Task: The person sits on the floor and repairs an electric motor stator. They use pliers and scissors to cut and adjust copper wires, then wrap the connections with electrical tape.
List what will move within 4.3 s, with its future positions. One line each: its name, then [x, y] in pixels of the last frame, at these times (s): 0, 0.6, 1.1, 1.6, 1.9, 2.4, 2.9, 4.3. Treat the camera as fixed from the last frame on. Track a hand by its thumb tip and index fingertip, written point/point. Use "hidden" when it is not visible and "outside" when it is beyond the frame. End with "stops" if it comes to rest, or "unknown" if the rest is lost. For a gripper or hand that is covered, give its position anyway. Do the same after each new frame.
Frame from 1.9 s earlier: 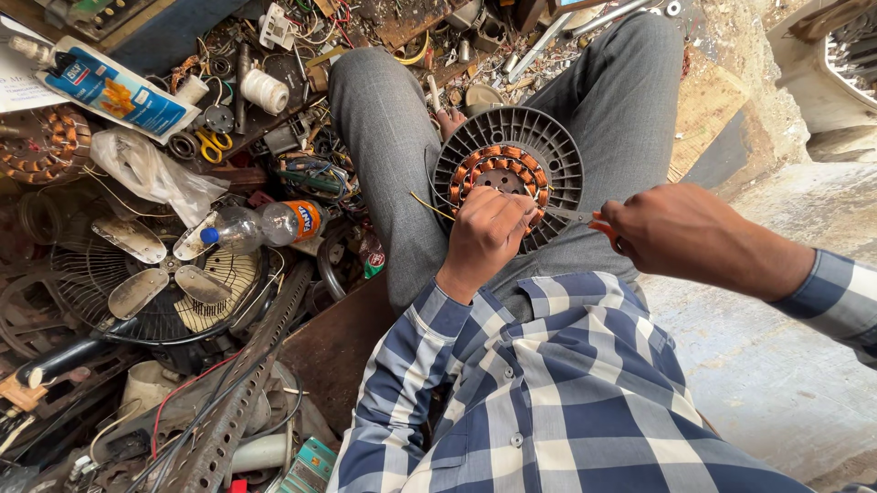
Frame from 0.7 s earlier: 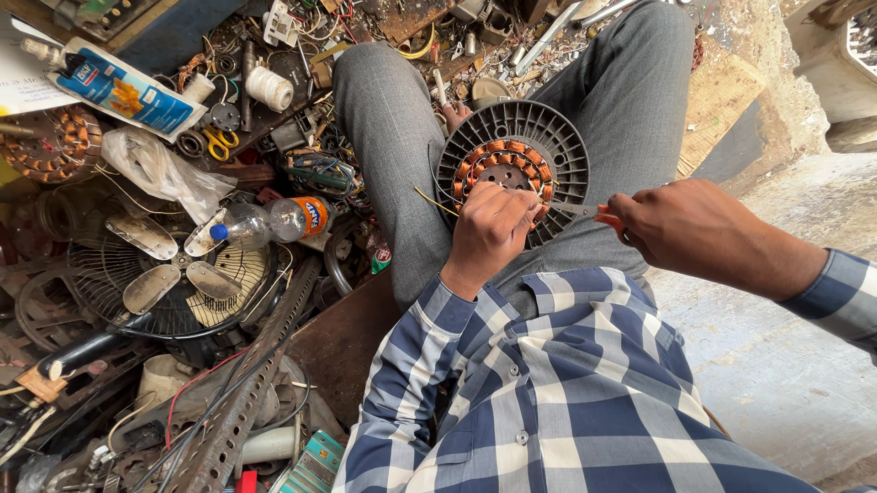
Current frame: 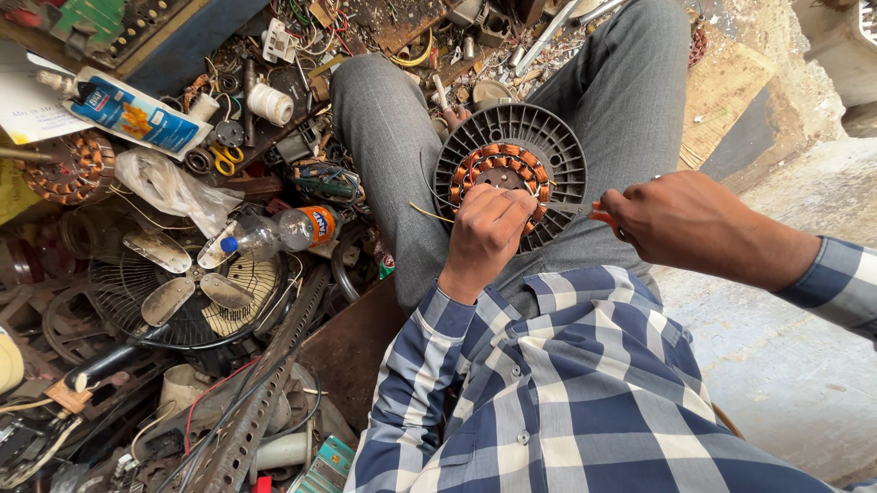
orange-handled scissors: [592, 210] [706, 143] [855, 72] outside outside outside outside outside
copper-wound motor stator: [500, 183] [548, 145] [603, 118] [618, 103] [625, 102] [641, 107] [668, 94] [690, 61]
left hand: [525, 207]/[532, 201] [584, 168]/[593, 129] [639, 142]/[663, 94] [660, 125]/[685, 77] [666, 125]/[692, 86] [691, 128]/[697, 103] [720, 114]/[723, 93] [744, 81]/[753, 54]
right hand: [610, 230]/[620, 212] [674, 194]/[677, 176] [754, 149]/[747, 134] [768, 108]/[765, 101] [770, 99]/[780, 98] [811, 108]/[807, 108] [820, 116]/[826, 106] [842, 85]/[855, 86]

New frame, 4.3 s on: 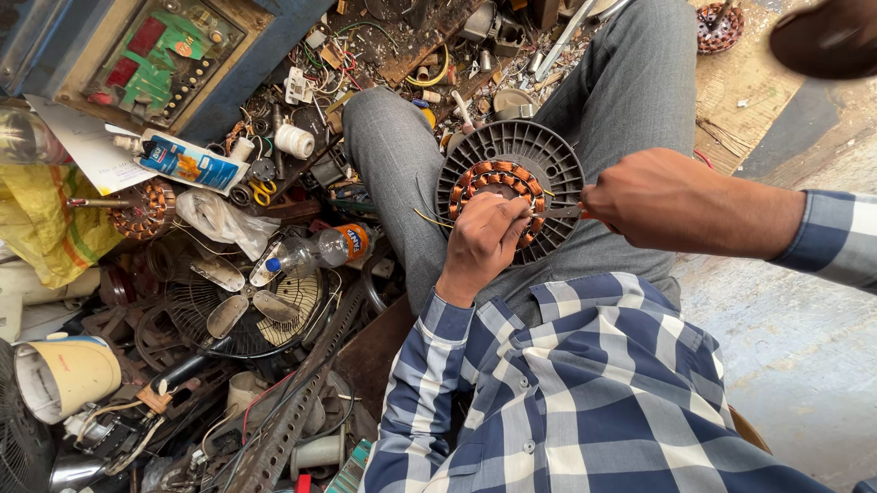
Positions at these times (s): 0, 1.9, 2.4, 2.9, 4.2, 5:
orange-handled scissors: [578, 211] hidden outside stops
copper-wound motor stator: [496, 200] [383, 98] [433, 131] [433, 131] [464, 137] [439, 150]
black ribbed plastic spool: [511, 185] [385, 84] [444, 128] [444, 128] [444, 128] [433, 135]
left hand: [530, 217]/[527, 202] [401, 132]/[369, 57] [404, 115]/[393, 66] [385, 138]/[413, 104] [463, 187]/[425, 135] [441, 200]/[395, 117]

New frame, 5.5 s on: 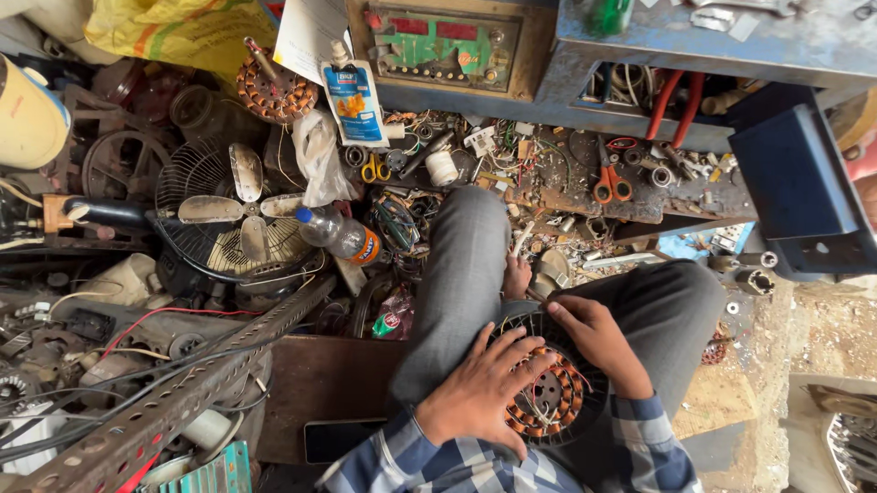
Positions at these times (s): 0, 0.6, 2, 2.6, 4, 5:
orange-handled scissors: [607, 175] [607, 175] [607, 175] [599, 185] [573, 254] [569, 257]
copper-wound motor stator: [543, 392] [561, 417] stops
black ribbed plastic spool: [545, 370] [562, 399] stops
small brown tape roll: hidden [500, 184] [589, 222] [560, 204] [568, 194] [580, 213]
left hand: [528, 460]/[552, 353] [451, 175]/[446, 160] [578, 222]/[581, 197] [567, 216]/[562, 204] [570, 210]/[563, 189] [580, 228]/[577, 203]
right hand: [552, 307]/[548, 306] [494, 195]/[498, 177] [605, 224]/[606, 219] [620, 208]/[625, 185] [574, 270]/[576, 246] [572, 277]/[567, 254]

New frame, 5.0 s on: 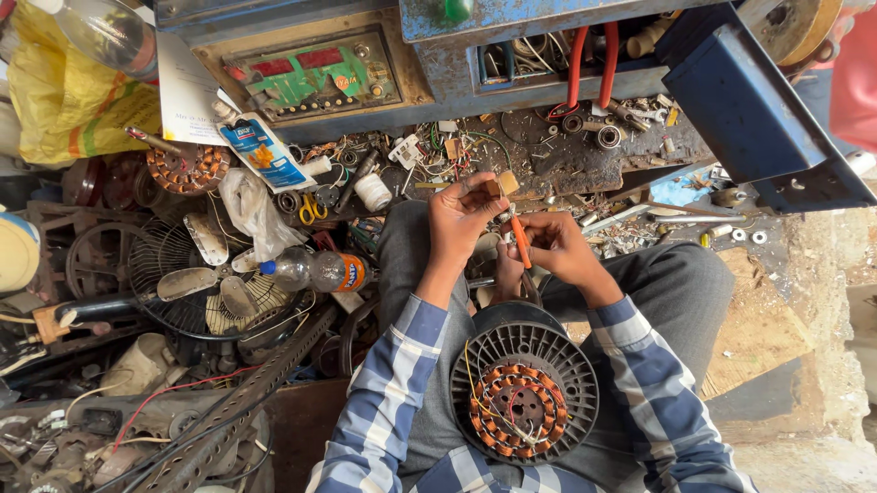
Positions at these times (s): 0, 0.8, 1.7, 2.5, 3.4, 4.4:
orange-handled scissors: [517, 229] [514, 217] [555, 191] [561, 169] [561, 191] [561, 191]
small brown tape roll: [504, 183] [491, 176] [462, 143] [484, 151] stops
left hand: [505, 200]/[497, 174] [508, 186]/[501, 159] [471, 158]/[467, 123] [509, 182]/[543, 156] [496, 200]/[492, 175] [457, 174]/[473, 163]
right hand: [510, 254]/[502, 230] [501, 234]/[497, 222] [544, 205]/[547, 190] [551, 190]/[554, 170] [530, 251]/[521, 242] [497, 235]/[498, 235]

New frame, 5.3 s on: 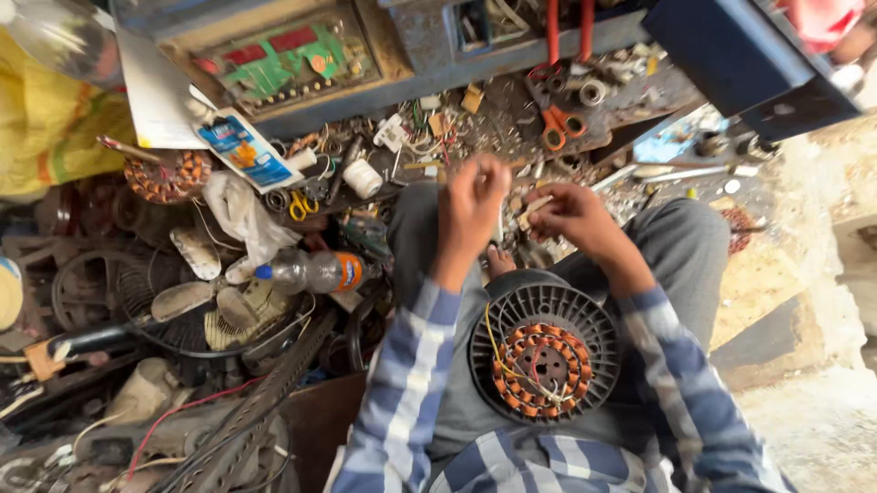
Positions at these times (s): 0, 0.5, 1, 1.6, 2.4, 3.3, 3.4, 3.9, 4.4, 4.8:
orange-handled scissors: [554, 118] [553, 118] [619, 215] [701, 334] [598, 492] outside outside outside outside outside
cut piece of brown tape: [536, 205] [503, 200] [503, 457] [556, 461] outside outside stops
left hand: [511, 173]/[507, 180] [513, 205]/[520, 218] [499, 459]/[490, 456] [545, 468]/[556, 473] outside outside outside outside outside outside
right hand: [526, 214]/[521, 204] [542, 142]/[543, 140] unknown

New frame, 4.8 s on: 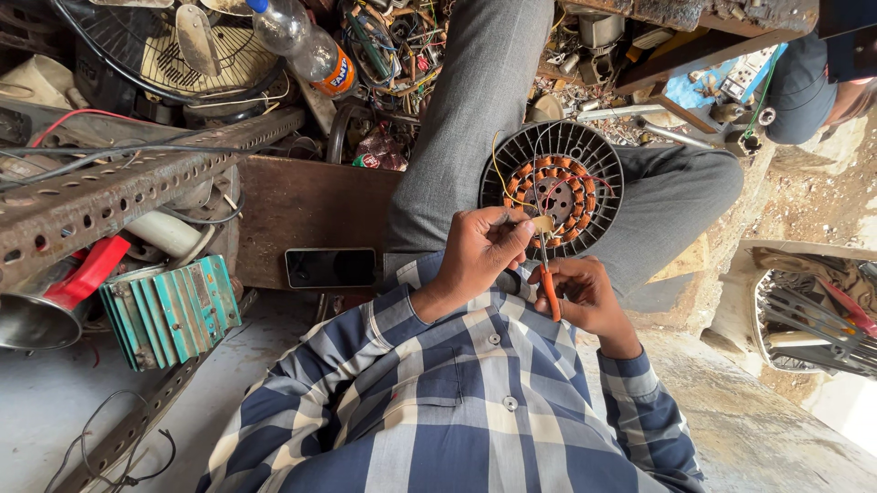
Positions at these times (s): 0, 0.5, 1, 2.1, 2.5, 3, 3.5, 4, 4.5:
cut piece of brown tape: [541, 223] [543, 224] [544, 222] [547, 223] [547, 223] [549, 220] [555, 227] stops
right hand: [536, 303]/[533, 284] [536, 304]/[533, 285] [539, 303]/[535, 283] [541, 303]/[538, 284] [541, 302]/[539, 283] [543, 301]/[542, 283] [549, 307]/[543, 287] stops

